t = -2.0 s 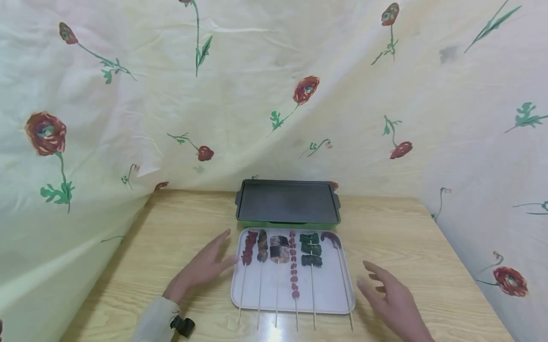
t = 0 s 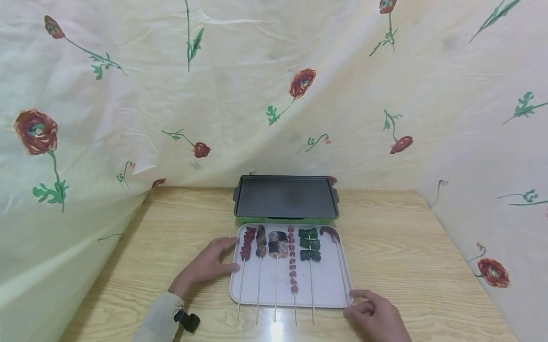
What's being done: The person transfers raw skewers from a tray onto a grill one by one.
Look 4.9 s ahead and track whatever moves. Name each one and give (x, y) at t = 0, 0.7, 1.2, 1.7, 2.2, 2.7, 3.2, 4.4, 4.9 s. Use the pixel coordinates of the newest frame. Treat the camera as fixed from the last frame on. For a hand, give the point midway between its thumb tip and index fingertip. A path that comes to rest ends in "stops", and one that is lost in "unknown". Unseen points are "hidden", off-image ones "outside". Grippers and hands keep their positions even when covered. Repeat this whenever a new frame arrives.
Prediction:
curved dark red sausage skewer: (333, 237) (334, 236) (335, 234) (337, 208) (330, 184) (328, 179) (326, 181) stops
right hand: (356, 303) (360, 307) (364, 310) (368, 283) (356, 249) (348, 235) (344, 233) (359, 226) (359, 246)

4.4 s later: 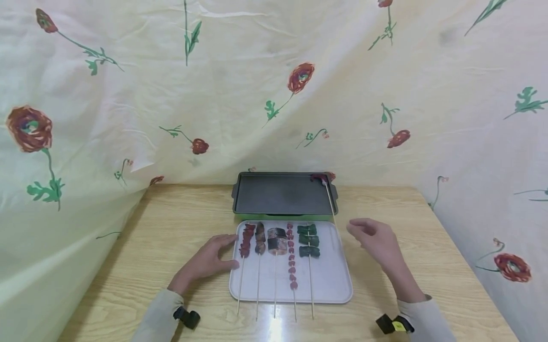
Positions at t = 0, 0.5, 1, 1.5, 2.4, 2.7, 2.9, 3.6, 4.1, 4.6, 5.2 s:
green pepper skewer: (308, 244) (308, 244) (308, 244) (308, 244) (309, 244) (308, 244) (309, 244) (314, 244) (315, 236) (319, 213) (319, 180)
right hand: (358, 223) (358, 242) (341, 274) (328, 296) (319, 301) (319, 303) (321, 304) (327, 312) (332, 309) (337, 281) (336, 238)

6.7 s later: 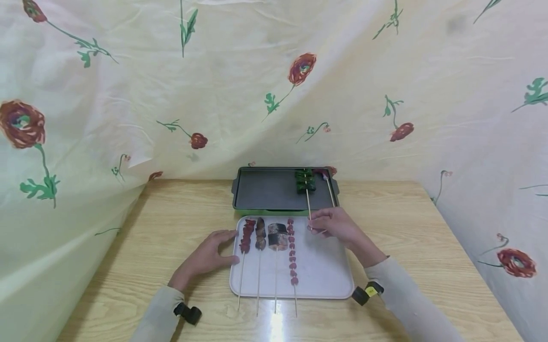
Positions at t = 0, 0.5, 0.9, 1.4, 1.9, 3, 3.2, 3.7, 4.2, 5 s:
long skewer of small pink meat pieces: (293, 254) (293, 254) (293, 254) (293, 254) (293, 254) (292, 253) (292, 253) (293, 253) (294, 253) (302, 212)
right hand: (318, 221) (320, 222) (325, 227) (322, 253) (312, 281) (304, 303) (302, 303) (305, 301) (309, 304) (316, 262)

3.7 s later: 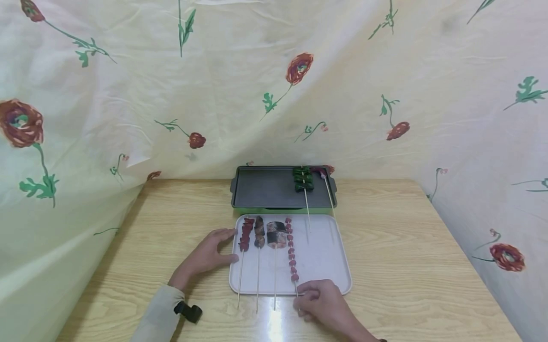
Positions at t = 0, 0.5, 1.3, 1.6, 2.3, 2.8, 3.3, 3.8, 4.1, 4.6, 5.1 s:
long skewer of small pink meat pieces: (291, 251) (293, 250) (300, 210) (302, 190) (294, 186) stops
right hand: (304, 298) (308, 301) (314, 259) (317, 239) (306, 224) (303, 224) (303, 223) (303, 221) (304, 224) (314, 230) (304, 257)

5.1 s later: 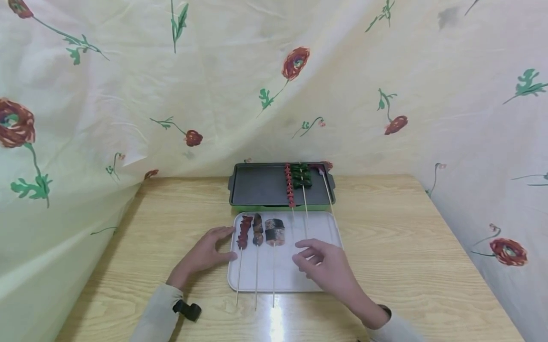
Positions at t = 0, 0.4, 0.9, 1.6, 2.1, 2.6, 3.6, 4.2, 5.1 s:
skewer of wide black and pink chunks: (275, 233) (275, 233) (275, 233) (275, 233) (275, 234) (278, 235) (273, 218) (275, 186) (273, 174)
right hand: (303, 254) (293, 272) (286, 290) (281, 289) (284, 291) (288, 293) (291, 288) (289, 248) (283, 220)

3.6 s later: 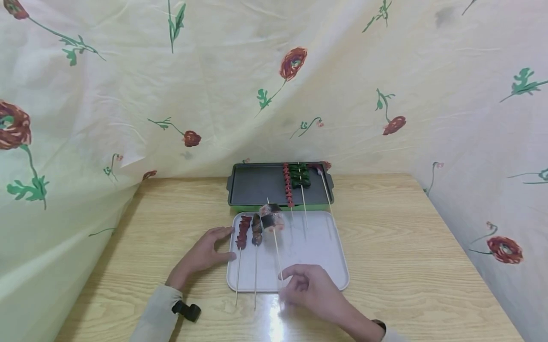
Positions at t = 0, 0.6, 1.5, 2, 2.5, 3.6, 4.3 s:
skewer of wide black and pink chunks: (271, 219) (274, 187) (272, 174) (274, 175) (275, 177) stops
right hand: (290, 288) (288, 248) (282, 220) (282, 217) (283, 215) (282, 215) (285, 220)

